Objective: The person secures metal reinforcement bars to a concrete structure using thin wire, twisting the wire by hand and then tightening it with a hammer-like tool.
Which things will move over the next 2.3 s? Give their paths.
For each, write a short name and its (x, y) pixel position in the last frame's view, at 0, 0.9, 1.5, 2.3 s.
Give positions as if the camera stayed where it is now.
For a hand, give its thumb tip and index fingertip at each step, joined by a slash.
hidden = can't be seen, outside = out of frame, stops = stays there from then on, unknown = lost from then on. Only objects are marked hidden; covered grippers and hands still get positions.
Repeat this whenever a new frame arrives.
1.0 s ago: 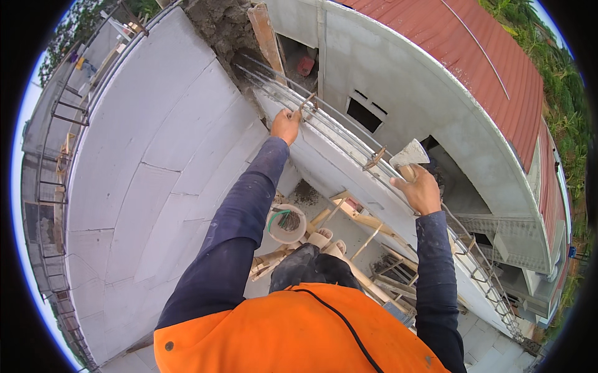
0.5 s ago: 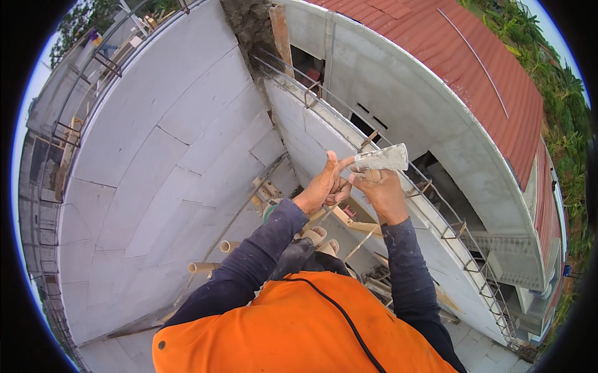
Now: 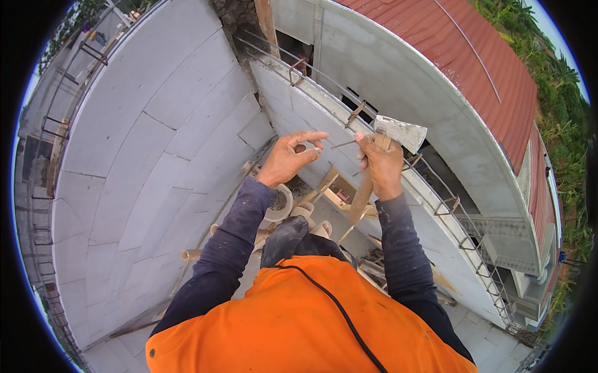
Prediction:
hatchet with wooden handle: (379, 157) (358, 191) (355, 167) (323, 37)
thin metal nail: (344, 144) (280, 76) (296, 78) (298, 82)
left hand: (321, 150)/(325, 135) (287, 74)/(287, 74) (301, 81)/(301, 79) (297, 88)/(301, 83)
right hand: (358, 133)/(361, 144) (355, 177)/(347, 187) (349, 155)/(346, 163) (343, 19)/(339, 38)

